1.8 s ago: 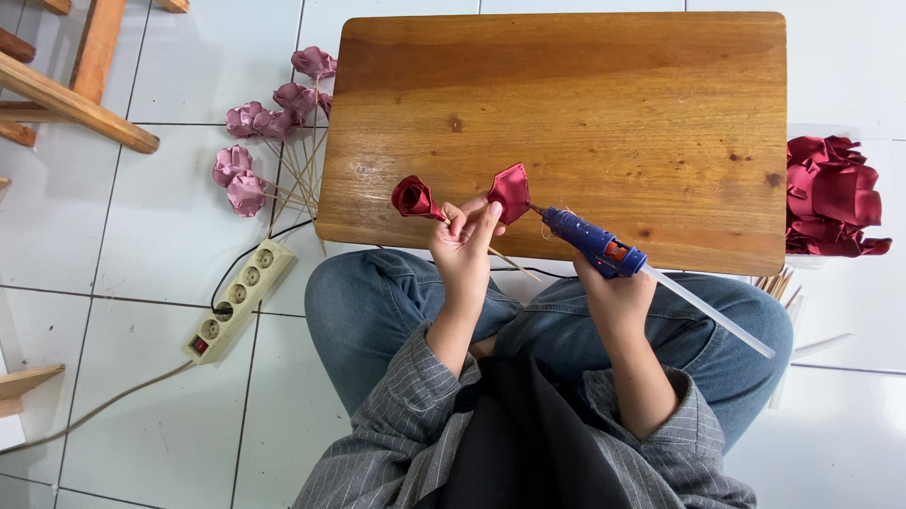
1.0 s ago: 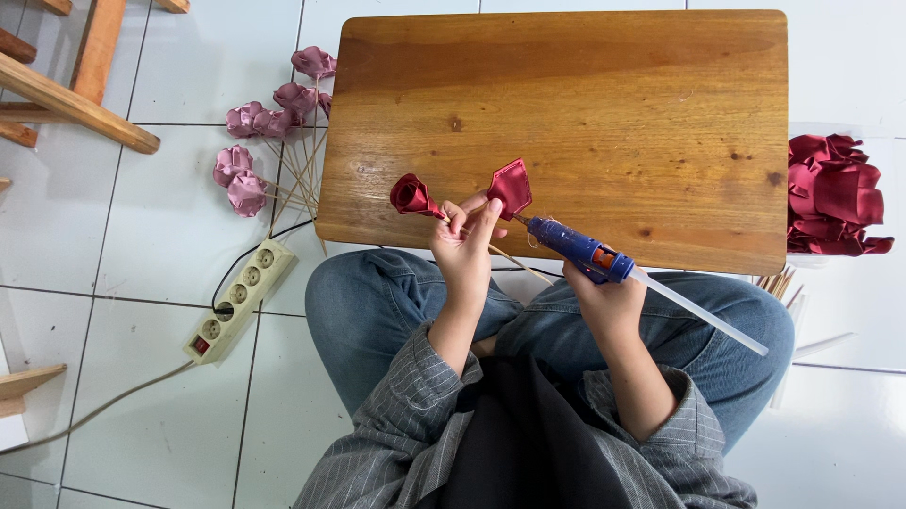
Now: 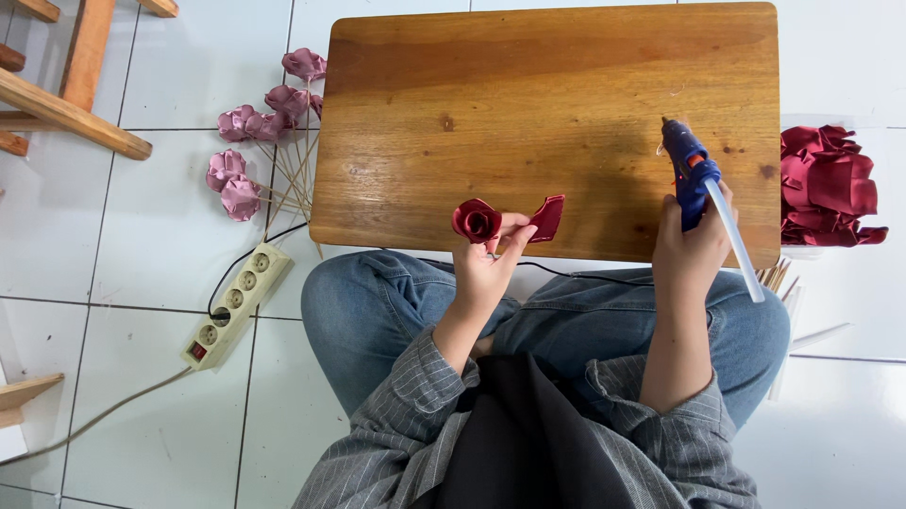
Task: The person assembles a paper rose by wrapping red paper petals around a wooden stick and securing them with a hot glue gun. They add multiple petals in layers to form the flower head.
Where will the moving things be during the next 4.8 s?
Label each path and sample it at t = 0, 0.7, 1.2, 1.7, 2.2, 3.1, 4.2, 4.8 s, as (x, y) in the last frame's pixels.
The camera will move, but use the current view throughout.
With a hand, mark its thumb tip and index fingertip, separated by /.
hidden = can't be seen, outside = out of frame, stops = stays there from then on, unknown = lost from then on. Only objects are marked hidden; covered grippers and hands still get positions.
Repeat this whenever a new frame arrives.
red rose on a wooden stick: (476, 221) (503, 218) (540, 241) (489, 202) (489, 198) (490, 215) (492, 218) (497, 221)
red satin petal: (546, 218) (563, 244) (560, 271) (579, 257) (567, 251) (521, 248) stops
left hand: (530, 231)/(525, 229) (554, 240)/(547, 240) (553, 258)/(523, 267) (488, 230)/(510, 245) (500, 228)/(504, 228) (518, 251)/(504, 235) (519, 253)/(503, 220) (521, 253)/(507, 222)
right hand: (675, 201)/(698, 184) (623, 237)/(635, 248) (565, 271)/(571, 261) (599, 261)/(596, 249) (579, 255)/(587, 246) (538, 257)/(547, 264) stops

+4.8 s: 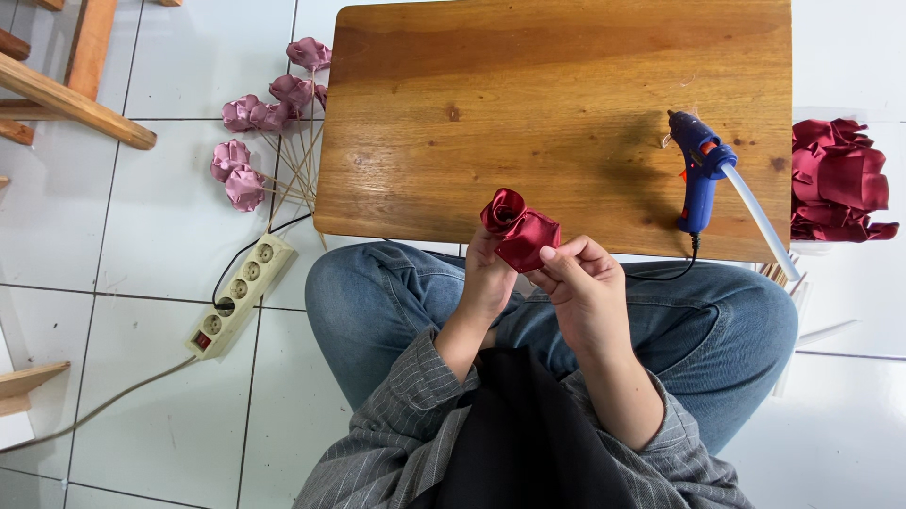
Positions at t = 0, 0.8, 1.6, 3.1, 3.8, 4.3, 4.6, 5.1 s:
red rose on a wooden stick: (503, 212) (510, 216) (519, 229) (519, 246) (545, 262) (557, 264) (567, 266) (574, 266)
red satin petal: (529, 240) (531, 243) (535, 251) (543, 269) (562, 277) (571, 278) (579, 279) (586, 279)
left hand: (526, 244)/(512, 213) (526, 242)/(513, 218) (535, 253)/(516, 243) (541, 266)/(525, 245) (558, 277)/(533, 268) (559, 269)/(534, 270) (560, 259)/(542, 267) (560, 253)/(546, 266)
right hand: (543, 246)/(553, 257) (551, 252)/(560, 262) (544, 255)/(558, 265) (520, 258)/(528, 263) (530, 255)/(538, 260) (532, 250)/(547, 255) (540, 250)/(552, 258) (534, 251)/(557, 259)

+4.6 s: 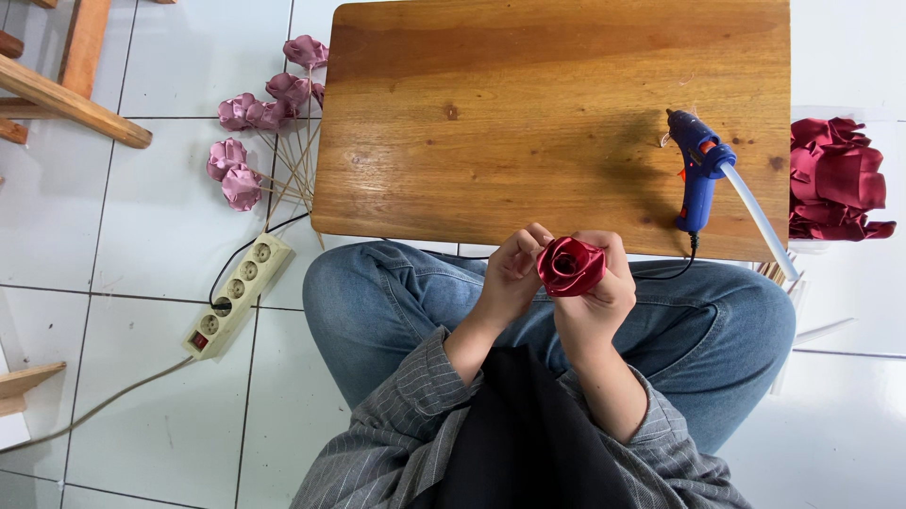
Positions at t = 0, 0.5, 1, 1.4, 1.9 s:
red rose on a wooden stick: (568, 266) (575, 266) (563, 248) (579, 275) (592, 286)
red satin petal: (580, 279) (587, 279) (578, 257) (591, 287) (603, 299)
right hand: (541, 250)/(553, 258) (534, 251)/(558, 259) (522, 271)/(614, 205) (515, 268)/(522, 252) (538, 247)/(545, 262)

